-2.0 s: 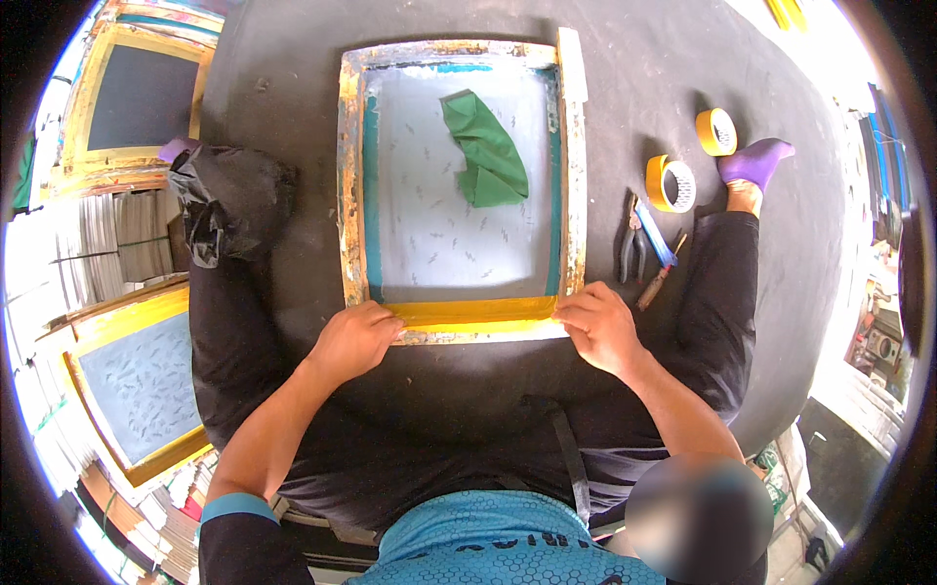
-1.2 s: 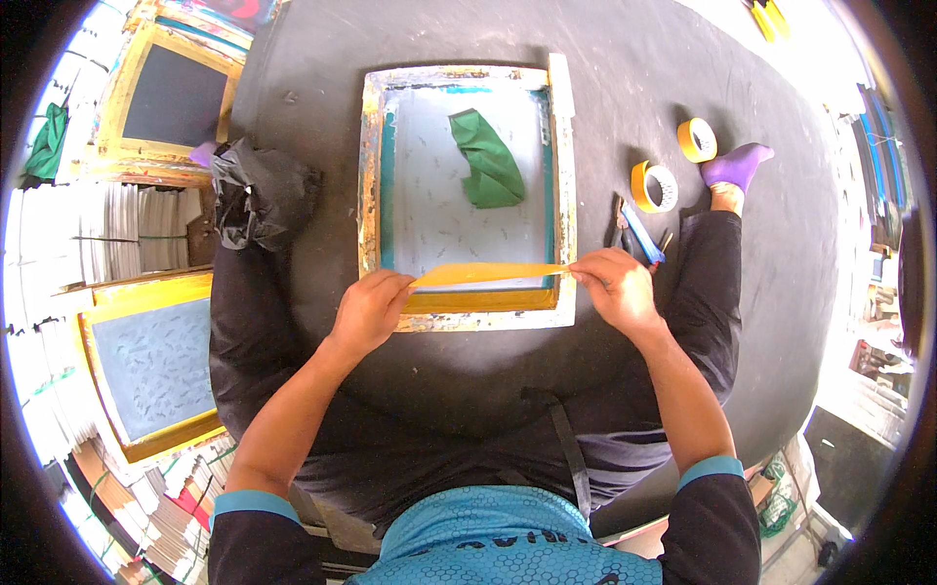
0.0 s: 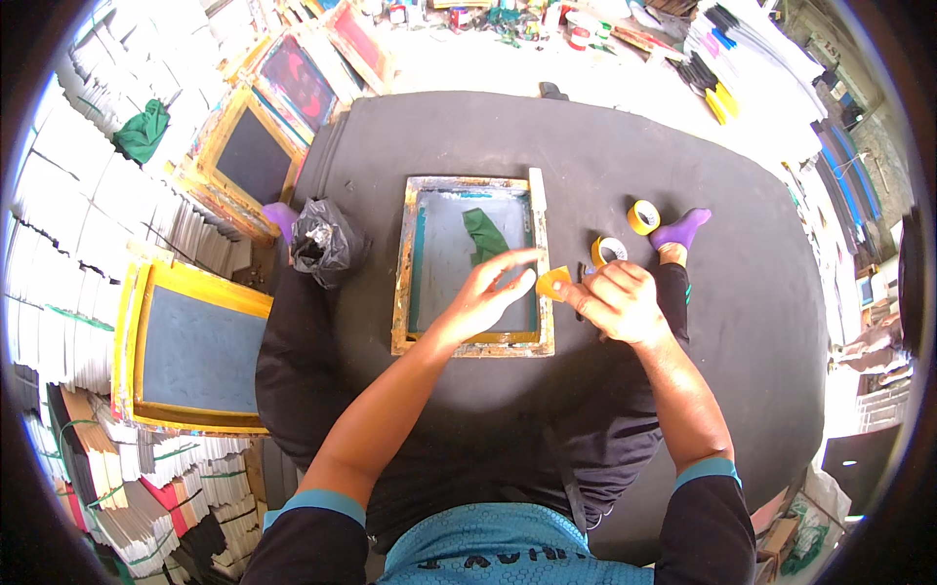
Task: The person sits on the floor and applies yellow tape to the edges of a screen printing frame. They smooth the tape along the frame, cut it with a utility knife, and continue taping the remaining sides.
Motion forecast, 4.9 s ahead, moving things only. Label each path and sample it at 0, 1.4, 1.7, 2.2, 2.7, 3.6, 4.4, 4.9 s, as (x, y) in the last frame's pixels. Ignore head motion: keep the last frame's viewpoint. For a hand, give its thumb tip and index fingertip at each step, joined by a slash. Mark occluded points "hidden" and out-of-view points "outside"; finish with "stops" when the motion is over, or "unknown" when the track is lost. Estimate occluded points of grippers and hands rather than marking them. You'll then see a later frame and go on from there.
strip of yellow tape: (553, 284) (518, 303) (498, 310) (479, 322) (479, 329) (376, 375) (380, 362) (383, 362)
left hand: (532, 278)/(537, 260) (462, 339)/(457, 335) (429, 333)/(427, 331) (408, 326)/(408, 325) (410, 330)/(405, 311) (347, 364)/(347, 344) (360, 363)/(356, 348) (367, 361)/(366, 343)
right hand: (579, 297)/(560, 284) (588, 268)/(589, 268) (578, 281)/(579, 282) (557, 308)/(559, 307) (552, 322)/(553, 321) (451, 357)/(459, 342) (412, 363)/(427, 348) (407, 370)/(419, 349)

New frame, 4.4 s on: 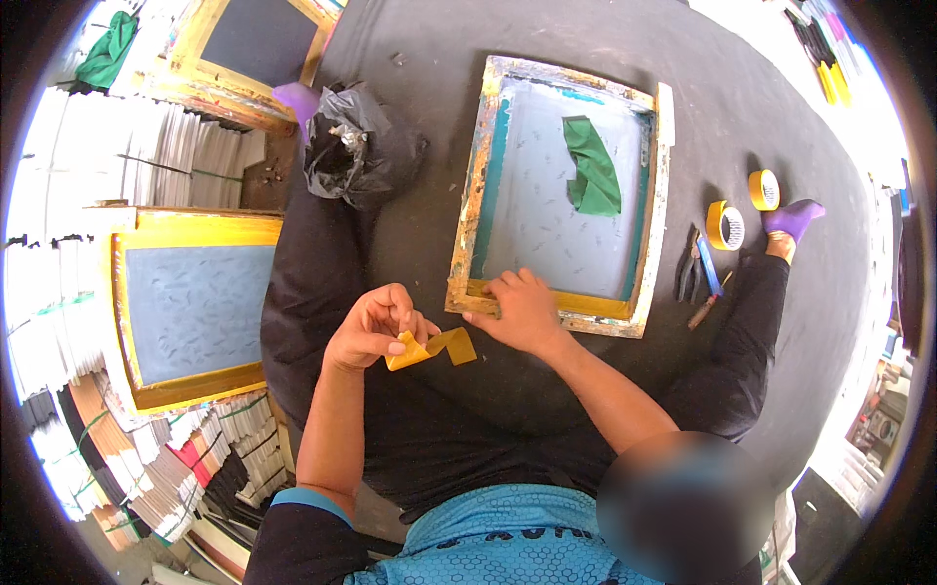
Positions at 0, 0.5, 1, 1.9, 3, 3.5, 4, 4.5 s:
strip of yellow tape: (432, 347) (436, 344) (438, 341) (434, 346) (528, 321) (553, 290) stops
left hand: (405, 349)/(399, 321) (414, 343)/(413, 311) (421, 335)/(420, 304) (426, 351)/(424, 316) (430, 306)/(420, 280) (460, 278)/(447, 245) (464, 278)/(458, 263) (470, 282)/(471, 278)
right hand: (468, 316)/(489, 291) (460, 323)/(477, 292) (472, 318)/(477, 290) (449, 357)/(438, 319) (612, 336)/(613, 328) (640, 302)/(641, 297) (633, 302)/(639, 290) (630, 310)/(630, 302)

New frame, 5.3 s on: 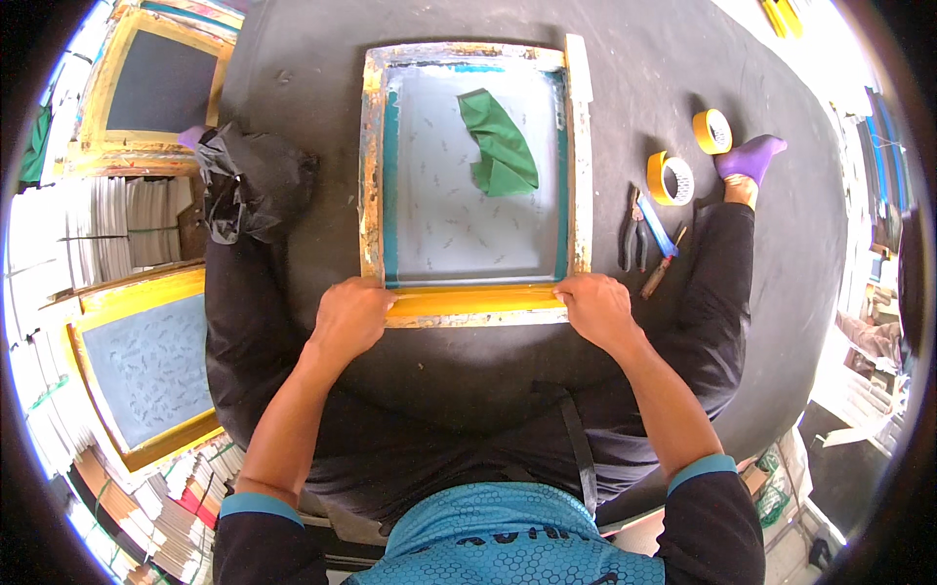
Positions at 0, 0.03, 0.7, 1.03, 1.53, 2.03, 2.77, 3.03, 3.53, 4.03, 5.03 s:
strip of yellow tape: (476, 301) (475, 300) (480, 290) (480, 292) (479, 295) (480, 293) (479, 291) (484, 290) (483, 293) (478, 272) (479, 275)
left hand: (386, 303)/(388, 301) (387, 303)/(389, 302) (387, 294)/(390, 289) (385, 295)/(389, 293) (383, 299)/(389, 295) (383, 304)/(383, 299) (382, 298)/(384, 297) (385, 298)/(386, 295) (421, 334)/(416, 302) (408, 303)/(398, 288) (415, 302)/(411, 287)
right hand: (565, 293)/(562, 292) (565, 292)/(562, 291) (571, 287)/(569, 283) (570, 288)/(569, 285) (569, 295)/(565, 291) (572, 294)/(571, 294) (570, 289)/(569, 289) (576, 293)/(575, 288) (549, 318)/(550, 290) (552, 294)/(552, 278) (555, 293)/(554, 274)

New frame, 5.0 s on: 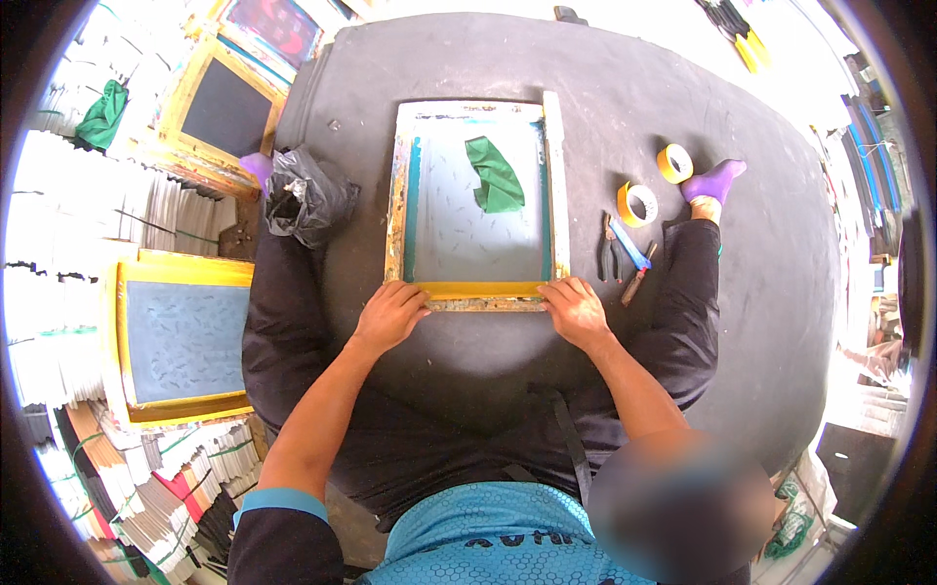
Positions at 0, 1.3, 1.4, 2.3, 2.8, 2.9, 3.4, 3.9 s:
strip of yellow tape: (482, 292) (477, 292) (479, 294) (480, 288) (475, 287) (477, 286) (463, 286) (412, 286)
paint-stained wooden screen printing frame: (477, 203) (477, 203) (477, 203) (477, 203) (477, 203) (477, 203) (476, 200) (481, 227)
left hand: (428, 311)/(425, 297) (493, 336)/(488, 291) (480, 338)/(476, 293) (424, 332)/(402, 290) (428, 336)/(400, 288) (429, 333)/(401, 287) (402, 294)/(385, 282) (383, 268)/(357, 263)
right hand: (546, 306)/(543, 289) (509, 335)/(516, 291) (519, 336)/(527, 292) (420, 332)/(431, 292) (524, 323)/(541, 288) (540, 319)/(560, 287) (530, 313)/(537, 290) (505, 332)/(497, 297)

